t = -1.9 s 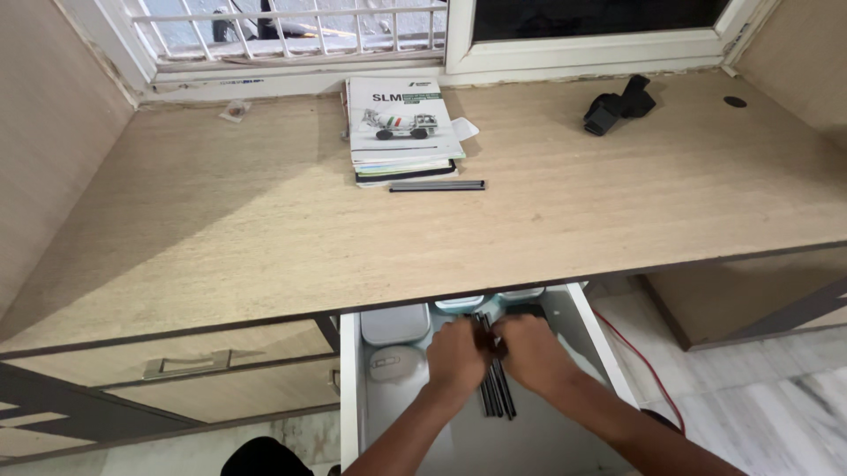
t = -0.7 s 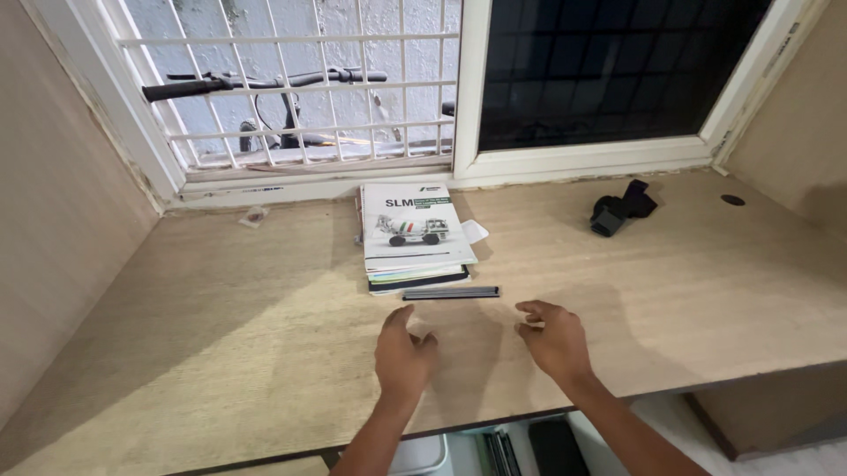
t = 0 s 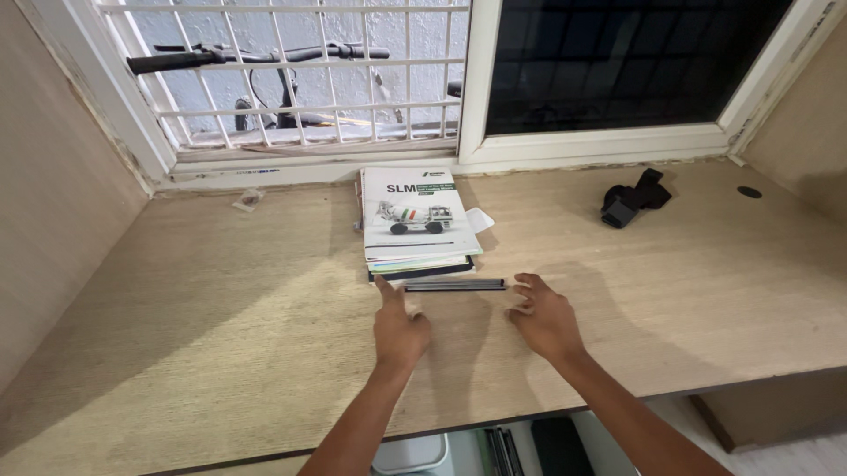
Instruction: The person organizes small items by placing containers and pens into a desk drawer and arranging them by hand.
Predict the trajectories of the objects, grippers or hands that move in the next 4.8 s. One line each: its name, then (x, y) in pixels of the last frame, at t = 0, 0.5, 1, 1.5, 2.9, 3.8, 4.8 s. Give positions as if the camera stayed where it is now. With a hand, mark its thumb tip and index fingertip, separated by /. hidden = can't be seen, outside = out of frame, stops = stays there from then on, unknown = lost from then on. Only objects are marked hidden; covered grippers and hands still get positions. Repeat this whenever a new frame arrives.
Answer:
black and silver pencil: (455, 290) (463, 294) (494, 295) (523, 312) outside outside outside
bunch of dark pencils: (503, 455) (503, 455) (503, 455) (503, 455) outside outside outside
left hand: (417, 315)/(373, 273) (422, 323)/(381, 281) (438, 325)/(429, 314) (481, 369)/(489, 367) outside outside/(506, 449) outside/(499, 448)
right hand: (507, 313)/(518, 277) (508, 315)/(522, 284) (526, 294)/(538, 270) (543, 303)/(555, 272) outside/(551, 465) (537, 471)/(530, 447) (538, 458)/(533, 448)

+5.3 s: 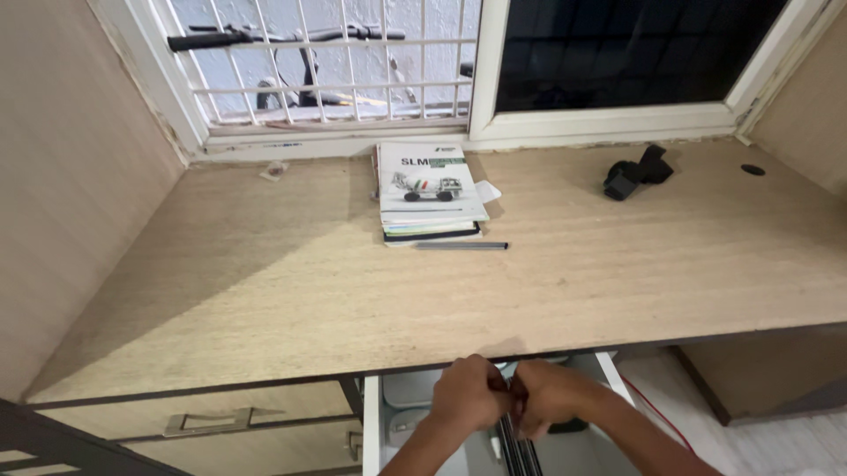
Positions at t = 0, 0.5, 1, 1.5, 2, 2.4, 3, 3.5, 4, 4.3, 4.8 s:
silver pencil: (462, 247) (462, 247) (462, 247) (462, 247) (465, 243) (498, 220) (518, 216) (530, 370) (550, 454) (530, 442) (533, 442)
left hand: (511, 398)/(500, 395) (468, 298)/(468, 292) (430, 267)/(408, 247) (416, 264)/(400, 235) (418, 255)/(408, 233) (443, 239)/(439, 231) (477, 267)/(482, 264) (509, 383)/(509, 384) (512, 425)/(498, 381) (519, 423)/(508, 393) (514, 429)/(508, 400)
right hand: (524, 436)/(525, 422) (499, 318)/(499, 318) (513, 260)/(514, 247) (499, 257)/(509, 233) (500, 242)/(516, 219) (508, 208)/(531, 181) (519, 203)/(561, 153) (524, 356)/(514, 331) (540, 429)/(534, 419) (528, 418)/(528, 405) (538, 418)/(532, 406)

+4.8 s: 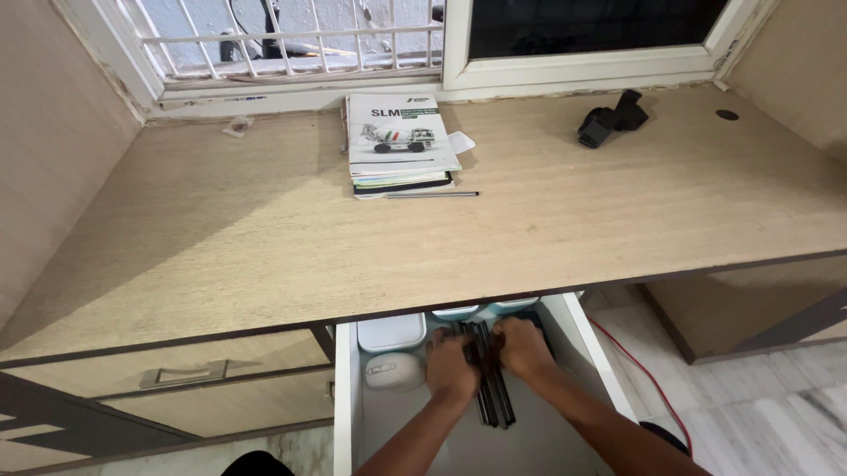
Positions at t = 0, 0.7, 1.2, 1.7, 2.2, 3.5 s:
left hand: (479, 362)/(475, 337) (485, 361)/(476, 340) (475, 358)/(469, 335) (462, 327)/(463, 319) (435, 278)/(447, 265) (401, 205)/(375, 175)
right hand: (502, 352)/(497, 342) (503, 342)/(496, 338) (504, 342)/(497, 340) (472, 342)/(483, 328) (469, 277)/(460, 276) (453, 203)/(474, 174)

